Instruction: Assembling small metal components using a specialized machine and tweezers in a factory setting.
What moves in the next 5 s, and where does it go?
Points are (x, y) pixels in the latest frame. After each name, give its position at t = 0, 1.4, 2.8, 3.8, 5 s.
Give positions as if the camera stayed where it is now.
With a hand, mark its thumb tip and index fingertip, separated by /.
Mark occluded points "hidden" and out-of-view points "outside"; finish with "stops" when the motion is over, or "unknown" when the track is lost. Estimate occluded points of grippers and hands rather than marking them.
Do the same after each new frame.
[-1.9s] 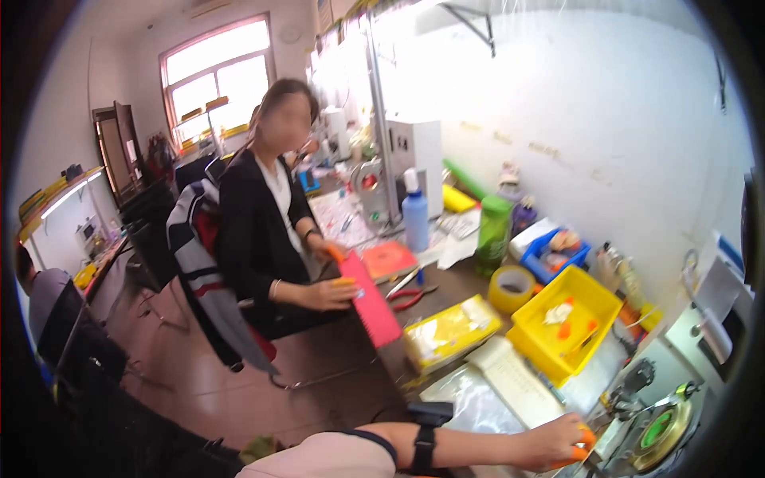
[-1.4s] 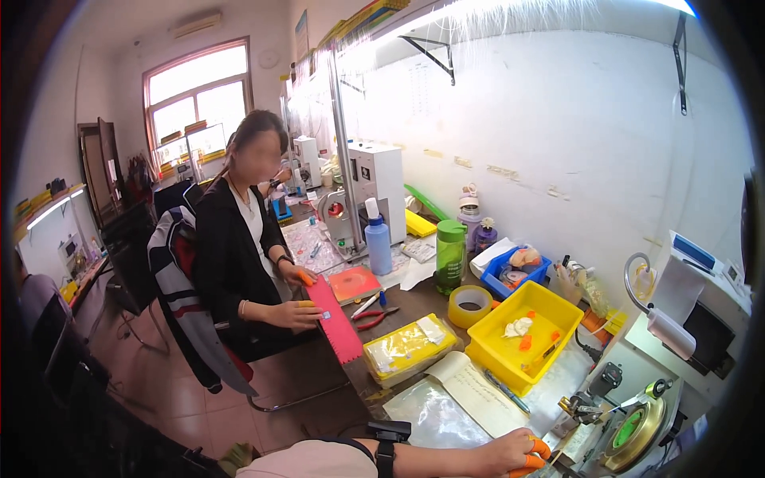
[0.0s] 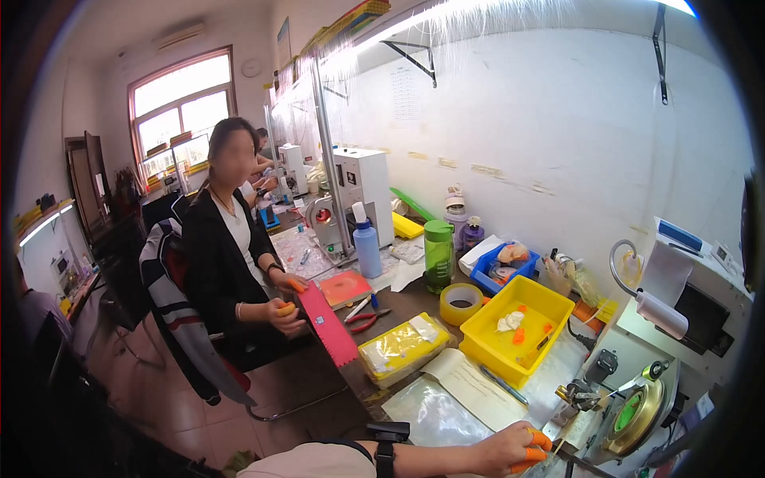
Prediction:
left hand: (537, 463)/(543, 460) (562, 441)/(573, 441) (593, 444)/(606, 432) outside outside

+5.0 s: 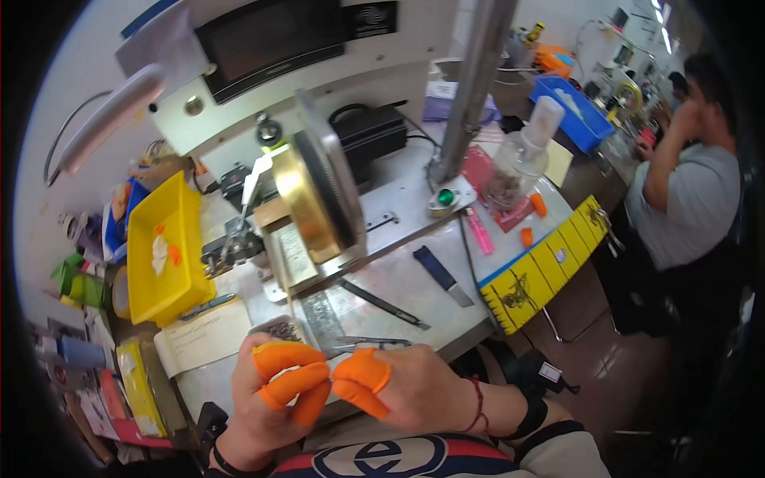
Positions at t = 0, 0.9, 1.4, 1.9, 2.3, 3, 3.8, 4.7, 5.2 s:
black metal tweezers: (382, 304) (382, 304) (382, 304) (382, 304) (382, 304) (382, 304) (407, 369) (311, 382) (351, 381)
blade with dark blue handle: (441, 275) (441, 275) (441, 275) (441, 275) (441, 275) (441, 275) (441, 275) (437, 280) (370, 393)
left hand: (323, 376)/(323, 372) (619, 315)/(645, 296) (574, 256)/(589, 243) (588, 260)/(595, 244) (589, 259)/(593, 237) (361, 417)/(371, 400) (330, 414)/(321, 376) (319, 389)/(336, 370) (359, 403)/(363, 376)
right hand: (353, 377)/(360, 362) (702, 353)/(708, 359) (598, 265)/(598, 263) (594, 254)/(592, 252) (589, 271)/(588, 265) (490, 355)/(496, 341) (423, 353)/(409, 341) (447, 298)/(441, 271) (402, 401)/(407, 388)

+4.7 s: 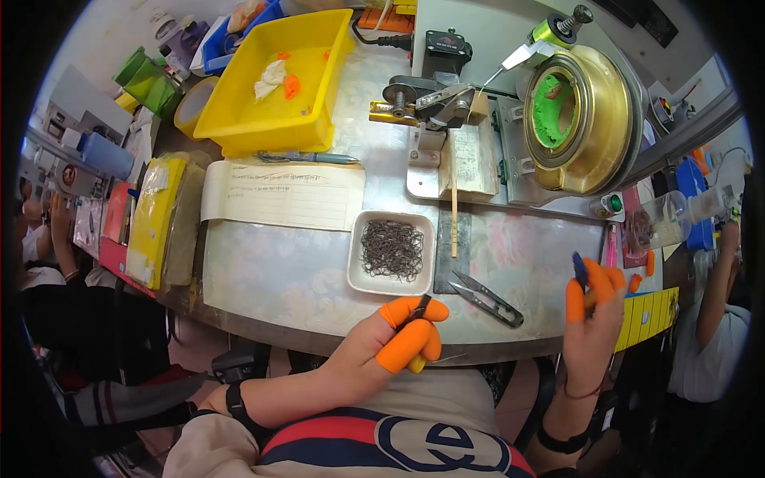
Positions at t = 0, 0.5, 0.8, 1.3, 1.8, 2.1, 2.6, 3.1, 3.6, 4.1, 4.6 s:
black metal tweezers: (415, 314) (462, 334) (464, 338) hidden hidden hidden hidden (442, 357) (449, 351) (458, 343) (529, 272)
blade with dark blue handle: (581, 271) (476, 357) (469, 359) (455, 364) (454, 372) (454, 372) (450, 374) (516, 352) (472, 367) (557, 265) (557, 265)
left hand: (419, 326)/(441, 311) (451, 362)/(464, 331) (450, 377)/(471, 332) (452, 392)/(465, 354) (457, 399)/(465, 372) (459, 398)/(464, 374) (466, 404)/(458, 381) (463, 362)/(467, 338) (454, 380)/(460, 360) (464, 362)/(497, 342) (390, 274)/(395, 238)
right hand: (573, 293)/(586, 264) (495, 379)/(520, 369) (476, 374)/(498, 360) (472, 373)/(470, 364) (469, 381)/(470, 372) (468, 381)/(471, 372) (466, 382)/(463, 376) (530, 350)/(515, 350) (487, 368)/(484, 369) (511, 342)/(535, 306) (543, 301)/(555, 278)

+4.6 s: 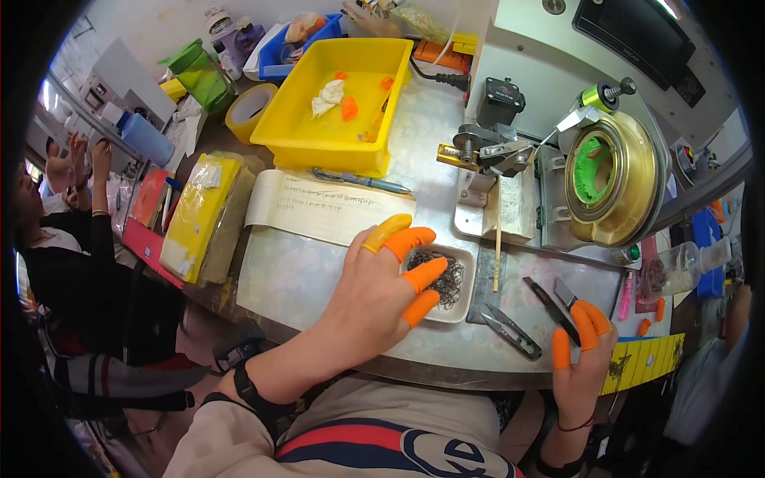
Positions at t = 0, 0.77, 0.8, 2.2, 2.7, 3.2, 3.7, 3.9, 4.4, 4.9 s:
left hand: (429, 300)/(439, 267) (425, 300)/(437, 279) (426, 301)/(437, 280) (472, 373)/(506, 361) (517, 121)/(535, 94) (510, 174)/(529, 163) (520, 161)/(523, 148) (519, 171)/(528, 155) (495, 150)/(519, 132) (509, 166)/(525, 150)
right hand: (561, 336)/(573, 316) (455, 306)/(460, 278) (452, 305)/(457, 277) (499, 379)/(508, 367) (520, 162)/(511, 140) (483, 289)/(486, 266) (535, 187)/(528, 178) (534, 172)/(530, 172) (525, 173)/(526, 175) (518, 172)/(516, 174)

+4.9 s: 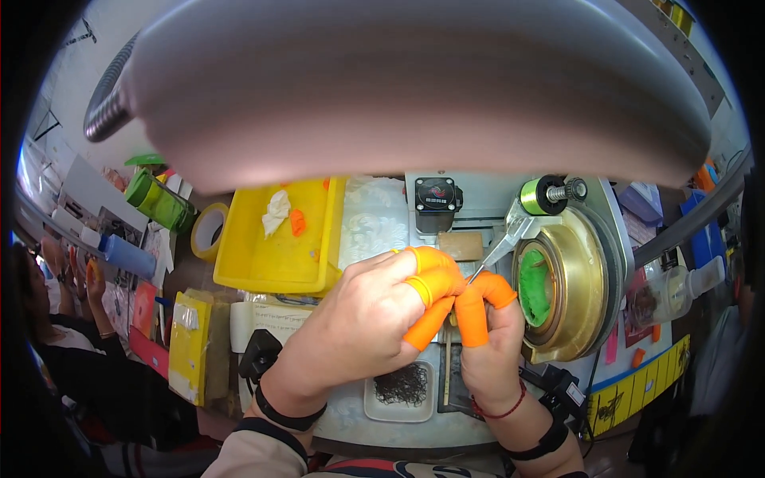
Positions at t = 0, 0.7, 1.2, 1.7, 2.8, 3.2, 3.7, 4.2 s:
left hand: (443, 303)/(456, 287) (434, 300)/(453, 287) (438, 301)/(454, 287) (392, 331)/(366, 294) (503, 454)/(531, 443) (628, 417)/(647, 409) (637, 401)/(645, 395) (599, 461)/(607, 452)
right hand: (457, 298)/(457, 297) (462, 294)/(459, 294) (400, 313)/(432, 248) (442, 417)/(482, 369) (634, 427)/(645, 422) (629, 411)/(633, 406) (636, 408)/(643, 406) (607, 452)/(619, 449)

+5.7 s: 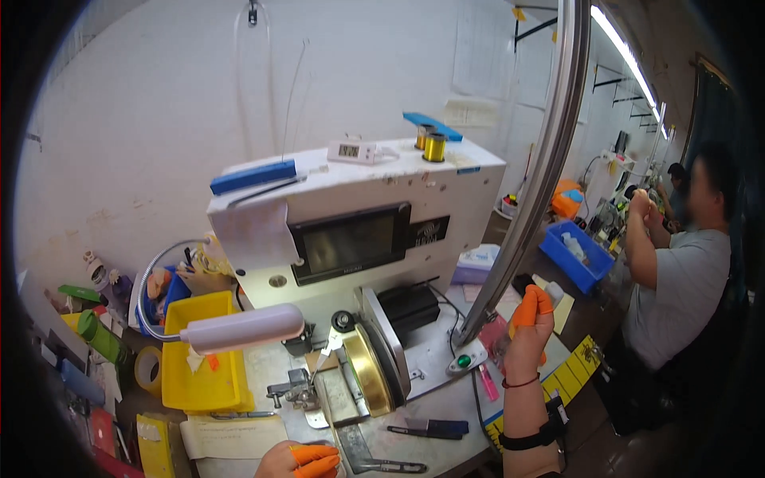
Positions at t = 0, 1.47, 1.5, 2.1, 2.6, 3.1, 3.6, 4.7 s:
left hand: (332, 469)/(335, 461) (375, 378)/(388, 367) (373, 378)/(386, 367) (259, 418)/(259, 404) (286, 429)/(286, 412) (250, 368)/(250, 341) (314, 384)/(326, 367) (270, 367)/(275, 340)
right hand: (527, 294)/(523, 287) (391, 370)/(380, 354) (393, 365)/(382, 350) (436, 358)/(430, 342) (437, 419)/(438, 400) (295, 400)/(296, 372) (318, 369)/(316, 355) (307, 373)/(307, 367)

